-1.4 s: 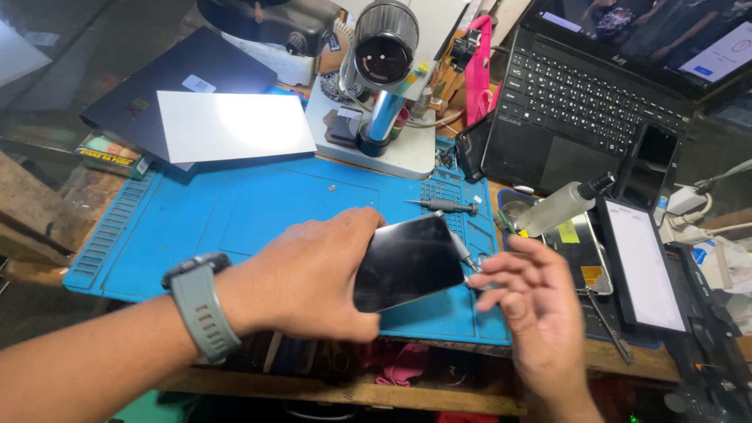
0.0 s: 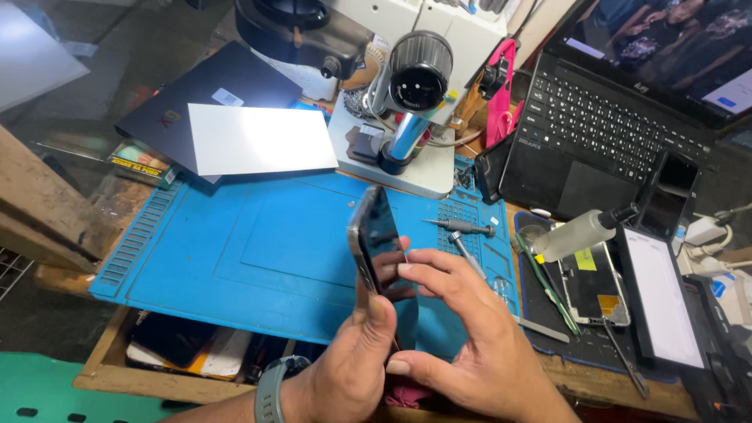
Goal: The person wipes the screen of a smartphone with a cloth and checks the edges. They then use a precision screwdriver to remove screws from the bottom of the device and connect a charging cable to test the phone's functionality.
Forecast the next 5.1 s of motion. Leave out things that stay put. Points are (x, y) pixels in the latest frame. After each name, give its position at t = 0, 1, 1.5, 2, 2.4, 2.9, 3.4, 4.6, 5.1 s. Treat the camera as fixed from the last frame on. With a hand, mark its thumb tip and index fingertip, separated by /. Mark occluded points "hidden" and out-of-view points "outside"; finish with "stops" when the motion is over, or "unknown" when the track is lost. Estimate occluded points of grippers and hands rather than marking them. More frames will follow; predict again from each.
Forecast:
black smartphone: (382, 264) (399, 299) (404, 305) (399, 314) (401, 325) (403, 327) (417, 337) (426, 345) (424, 344)
left hand: (379, 305)/(397, 243) (398, 367)/(392, 262) (404, 374)/(405, 262) (397, 388)/(382, 262) (380, 393)/(390, 276) (387, 404)/(397, 272) (404, 388)/(427, 325) (407, 317)/(437, 319) (402, 382)/(438, 337)
right hand: (394, 366)/(406, 271) (401, 362)/(421, 275) (403, 368)/(425, 276) (420, 348)/(416, 311) (425, 357)/(432, 313) (428, 355)/(427, 311) (429, 363)/(446, 312) (442, 365)/(449, 324) (437, 368)/(447, 323)

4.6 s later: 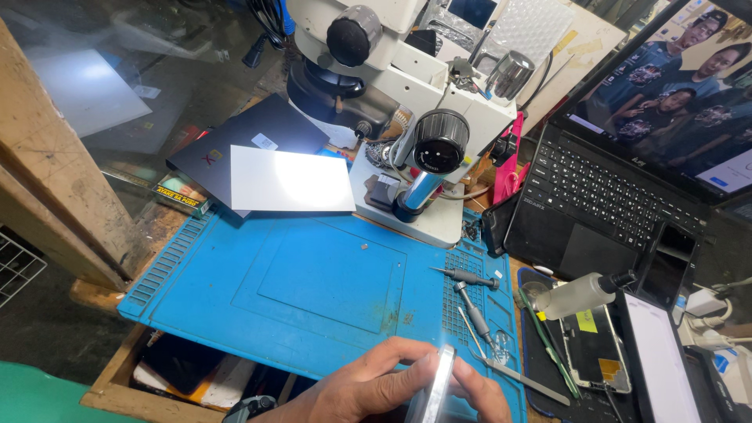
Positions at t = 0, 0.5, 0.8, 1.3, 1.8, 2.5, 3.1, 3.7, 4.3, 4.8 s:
black smartphone: (434, 388) (433, 386) (430, 387) (424, 379) (415, 377) (403, 383) (405, 385) (405, 386) (403, 365) (402, 344)
left hand: (421, 358)/(448, 362) (413, 422)/(451, 380) (413, 416)/(451, 375) outside/(419, 346) outside/(418, 327) outside/(419, 327) outside/(421, 330) outside/(420, 334) (397, 364)/(422, 337) (389, 355)/(373, 297)
right hand: (446, 410)/(455, 368) (441, 413)/(454, 367) (434, 415)/(446, 364) (433, 403)/(451, 353) (426, 381)/(451, 337) (425, 393)/(425, 368) (424, 398)/(426, 374) (418, 406)/(426, 373) (414, 398)/(451, 326) (450, 371)/(459, 349)

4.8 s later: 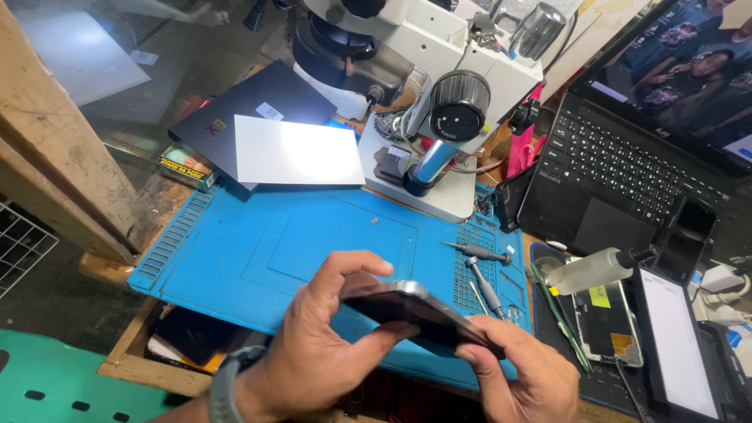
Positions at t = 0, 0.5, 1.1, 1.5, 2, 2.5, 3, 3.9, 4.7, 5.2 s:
black smartphone: (417, 320) (393, 344) (393, 349) (396, 350) (409, 352) (406, 346) (422, 369) (385, 358) (383, 363) (382, 354)
left hand: (406, 331)/(390, 272) (357, 340)/(365, 326) (352, 343)/(367, 333) (348, 344)/(366, 331) (349, 343)/(369, 329) (386, 322)/(393, 309) (410, 379)/(419, 347) (342, 356)/(353, 321) (329, 367)/(325, 351) (341, 365)/(333, 320)
right hand: (465, 347)/(474, 326) (427, 355)/(433, 330) (425, 359)/(431, 337) (430, 364)/(436, 339) (458, 362)/(454, 337) (439, 361)/(448, 345) (436, 378)/(440, 347) (426, 386)/(433, 354) (431, 402)/(429, 357) (422, 369)/(412, 348)

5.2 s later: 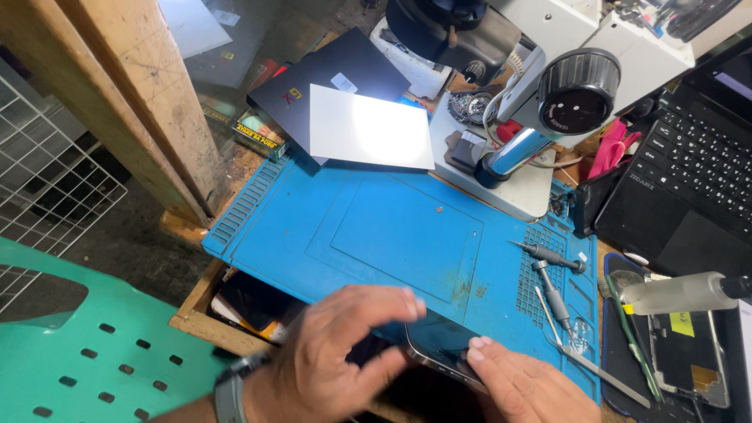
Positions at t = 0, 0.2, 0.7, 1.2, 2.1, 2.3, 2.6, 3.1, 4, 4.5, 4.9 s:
black smartphone: (449, 350) (450, 351) (445, 348) (471, 374) (477, 345) (470, 359) (466, 370) (464, 360) (484, 362) (490, 365) (494, 366)
left hand: (409, 356)/(406, 310) (436, 407)/(380, 283) (392, 363)/(462, 310) (430, 354)/(495, 339) (464, 319)/(451, 263) (446, 345)/(450, 298) (436, 356)/(451, 334) (425, 365)/(441, 348) (452, 372)/(460, 353) (444, 367)/(459, 350) (447, 366)/(458, 349)
right hand: (483, 370)/(478, 348) (489, 385)/(486, 367) (445, 374)/(445, 368) (486, 352)/(472, 384) (477, 389)/(495, 336) (483, 401)/(492, 353) (481, 399)/(497, 363) (479, 391)/(495, 362) (502, 399)/(522, 368) (518, 405)/(541, 364) (532, 405)/(548, 382)

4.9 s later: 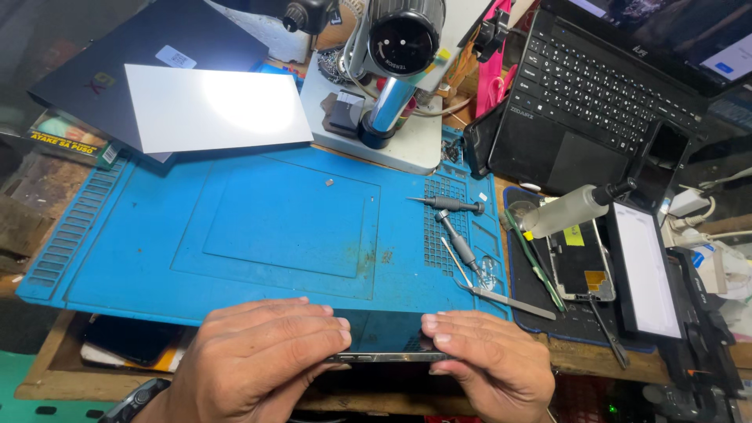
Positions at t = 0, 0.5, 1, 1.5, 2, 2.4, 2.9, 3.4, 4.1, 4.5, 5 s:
black smartphone: (384, 336) (407, 344) (406, 359) (379, 337) (383, 303) (387, 278) (414, 266) (405, 290) (422, 327) (393, 302) (278, 278)
left hand: (332, 353)/(337, 333) (364, 361)/(380, 330) (382, 363)/(405, 348) (329, 334)/(357, 307) (339, 331)/(294, 208) (361, 261)/(408, 246) (405, 306)/(396, 237) (431, 339)/(410, 244) (422, 379)/(421, 279) (368, 317)/(436, 308) (199, 241)/(327, 227)
right hand: (432, 359)/(441, 333) (433, 359)/(454, 312) (431, 347)/(435, 326) (419, 332)/(421, 314) (413, 338)/(450, 342) (414, 353)/(419, 333) (410, 333)/(428, 263) (412, 326)/(414, 274) (470, 318)/(446, 309) (485, 320)/(518, 238) (438, 395)/(435, 349)

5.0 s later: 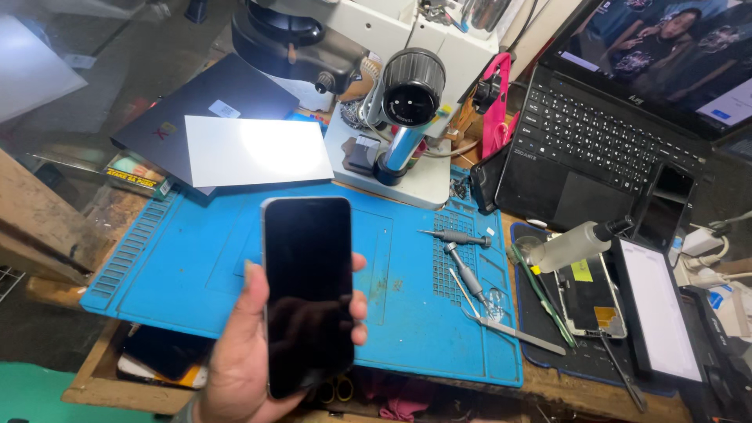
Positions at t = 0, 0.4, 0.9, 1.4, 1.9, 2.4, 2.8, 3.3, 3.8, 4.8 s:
black smartphone: (308, 294) (289, 285) (274, 281) (264, 273) (278, 273) (273, 266) (281, 264) (289, 264) (295, 262) (340, 270)
white charging cable: hidden hidden hidden hidden hidden hidden hidden hidden (440, 398) (402, 381)
left hand: (248, 260)/(350, 253) (216, 253)/(315, 228) (196, 253)/(296, 214) (193, 250)/(289, 217) (208, 253)/(306, 221) (206, 247)/(299, 213) (212, 243)/(307, 211) (218, 243)/(319, 213) (226, 241)/(324, 210) (268, 248)/(359, 217)
right hand: (448, 420)/(445, 374) (438, 413)/(433, 376) (469, 417)/(460, 384) (523, 416)/(506, 382) outside/(619, 395) outside/(566, 397) (454, 420)/(447, 398) outside/(456, 382) (444, 409)/(447, 391) (404, 384)/(408, 369)

